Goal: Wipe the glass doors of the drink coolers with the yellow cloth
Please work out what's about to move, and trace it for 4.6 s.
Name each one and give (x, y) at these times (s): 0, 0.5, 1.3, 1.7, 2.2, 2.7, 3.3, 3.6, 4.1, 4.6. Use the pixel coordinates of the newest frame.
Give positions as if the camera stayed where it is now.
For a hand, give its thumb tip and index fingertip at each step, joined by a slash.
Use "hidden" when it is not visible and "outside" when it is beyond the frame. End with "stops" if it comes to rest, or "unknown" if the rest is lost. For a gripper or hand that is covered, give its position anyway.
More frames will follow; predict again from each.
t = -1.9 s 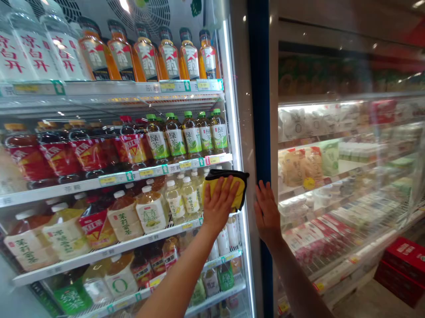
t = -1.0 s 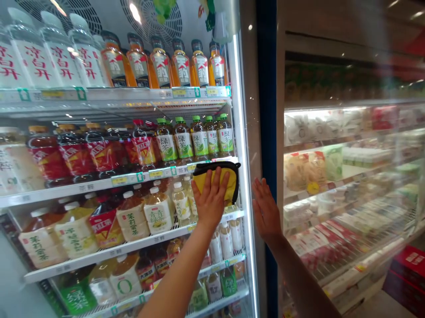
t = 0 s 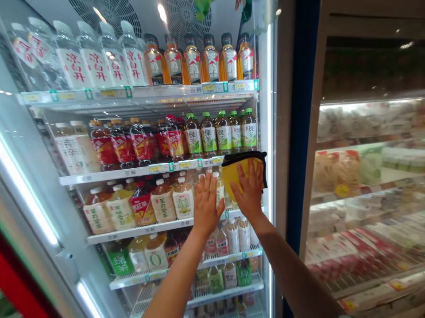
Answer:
yellow cloth with black trim: (244, 174) (243, 174) (216, 194) (200, 185) (181, 186) (173, 184) (152, 191) (168, 195) (147, 201) (119, 205)
left hand: (219, 196)/(215, 177) (200, 199)/(193, 180) (182, 205)/(169, 187) (164, 208)/(148, 190) (143, 217)/(124, 200) (118, 226)/(96, 210) (120, 218)/(99, 200) (120, 219)/(102, 200) (105, 221)/(93, 201) (79, 227)/(59, 207)
right hand: (232, 181)/(237, 163) (230, 180)/(226, 164) (205, 204)/(199, 190) (184, 198)/(182, 181) (165, 195)/(162, 177) (159, 185)/(162, 167) (137, 201)/(130, 183) (154, 208)/(147, 193) (135, 212)/(124, 201) (106, 215)/(95, 202)

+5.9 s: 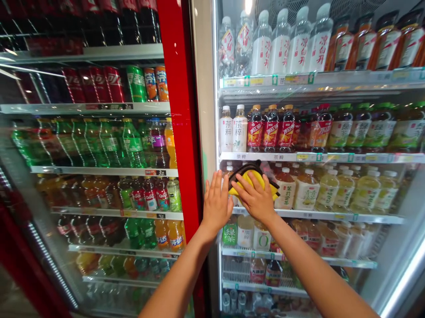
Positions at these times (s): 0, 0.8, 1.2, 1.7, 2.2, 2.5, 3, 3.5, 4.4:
yellow cloth with black trim: (253, 184) (231, 163) (224, 154) (224, 143) (225, 144) (233, 146) (240, 138) (247, 141) (249, 129)
left hand: (229, 195)/(228, 175) (212, 183)/(213, 163) (203, 180)/(206, 159) (203, 169)/(205, 147) (205, 166)/(208, 145) (221, 164)/(224, 147) (235, 152)/(235, 133) (262, 149)/(264, 125) (258, 141)/(264, 119)
right hand: (239, 192)/(232, 181) (221, 173)/(213, 167) (215, 165)/(205, 162) (214, 155)/(205, 149) (219, 155)/(207, 144) (231, 161)/(224, 146) (244, 145)/(236, 127) (285, 135)/(267, 122) (300, 157)/(297, 140)

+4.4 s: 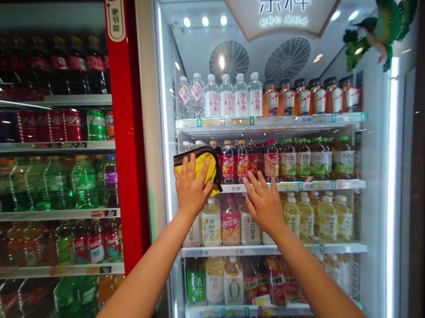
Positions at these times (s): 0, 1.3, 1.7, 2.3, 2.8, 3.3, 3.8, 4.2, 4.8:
yellow cloth with black trim: (197, 170) (232, 169) (259, 194) (269, 180) (272, 160) (274, 170) (275, 180) (303, 189) (334, 184)
left hand: (209, 181)/(210, 161) (245, 178)/(244, 157) (267, 206)/(274, 187) (281, 193)/(286, 171) (284, 172)/(288, 149) (293, 183)/(289, 160) (287, 188)/(286, 169) (322, 210)/(323, 183) (351, 204)/(356, 179)
right hand: (248, 196)/(242, 179) (288, 199)/(281, 182) (302, 204)/(293, 187) (307, 187)/(309, 168) (310, 189)/(312, 170) (335, 194)/(332, 174) (351, 199)/(346, 180) (354, 201)/(346, 184) (378, 201)/(383, 182)

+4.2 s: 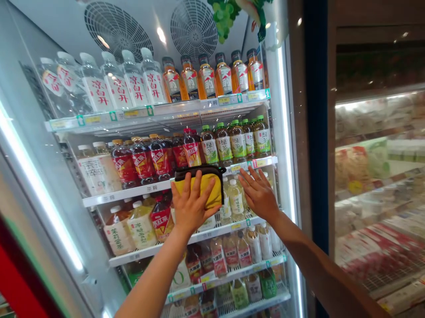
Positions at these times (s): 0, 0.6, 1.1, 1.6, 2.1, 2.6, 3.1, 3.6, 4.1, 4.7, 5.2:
yellow cloth with black trim: (199, 188) (228, 177) (228, 153) (237, 141) (248, 153) (274, 151) (285, 158) (278, 147) (271, 141) (264, 137) (248, 137)
left hand: (220, 204)/(214, 179) (245, 193)/(243, 170) (247, 165)/(244, 142) (256, 153)/(253, 129) (260, 170)/(265, 146) (279, 168)/(291, 148) (289, 174)/(309, 157) (291, 160)/(299, 139) (282, 156)/(296, 134) (281, 152)/(288, 131) (265, 151)/(269, 129)
right hand: (246, 190)/(236, 176) (267, 185)/(261, 170) (281, 181)/(274, 165) (292, 176)/(286, 161) (302, 174)/(298, 157) (309, 172)/(307, 155) (324, 166)/(319, 150) (323, 157)/(314, 144) (321, 155)/(315, 141) (296, 142)/(290, 124) (284, 140)/(275, 126)

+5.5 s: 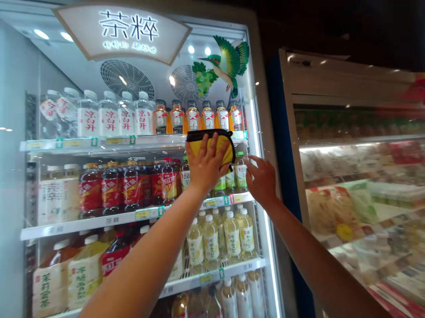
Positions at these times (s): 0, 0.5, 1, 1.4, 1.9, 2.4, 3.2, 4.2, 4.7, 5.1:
yellow cloth with black trim: (210, 150) (204, 163) (196, 177) (177, 184) (156, 174) (128, 164) (127, 192) (51, 189) (16, 187) (37, 190)
left hand: (227, 165)/(229, 143) (220, 177)/(221, 153) (208, 194)/(211, 170) (192, 199)/(191, 173) (176, 188)/(172, 164) (151, 180)/(144, 155) (143, 209)/(143, 181) (84, 204)/(73, 177) (52, 202)/(40, 174) (64, 205)/(59, 177)
right hand: (250, 170)/(241, 160) (243, 171)/(234, 159) (229, 179)/(219, 168) (228, 185)/(217, 172) (212, 190)/(199, 175) (200, 187)/(189, 174) (175, 196)/(165, 184) (125, 208)/(115, 195) (106, 222)/(93, 206) (92, 218)/(78, 205)

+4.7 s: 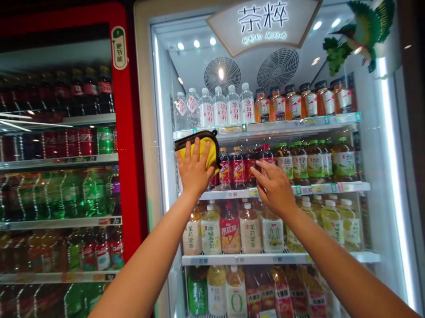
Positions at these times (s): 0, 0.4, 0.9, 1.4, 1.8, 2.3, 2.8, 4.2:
yellow cloth with black trim: (197, 152) (204, 155) (200, 166) (182, 175) (168, 173) (173, 164) (174, 153) (192, 143)
left hand: (212, 165)/(209, 143) (217, 168)/(217, 146) (211, 178)/(210, 156) (192, 188)/(193, 167) (178, 185)/(179, 164) (181, 178)/(184, 157) (185, 167)/(186, 146) (205, 155)/(206, 134)
right hand: (260, 182)/(248, 169) (249, 177)/(239, 167) (232, 181)/(222, 169) (218, 186)/(209, 173) (210, 182)/(202, 171) (198, 175)/(191, 164) (205, 170)/(196, 158) (251, 174)/(239, 166)

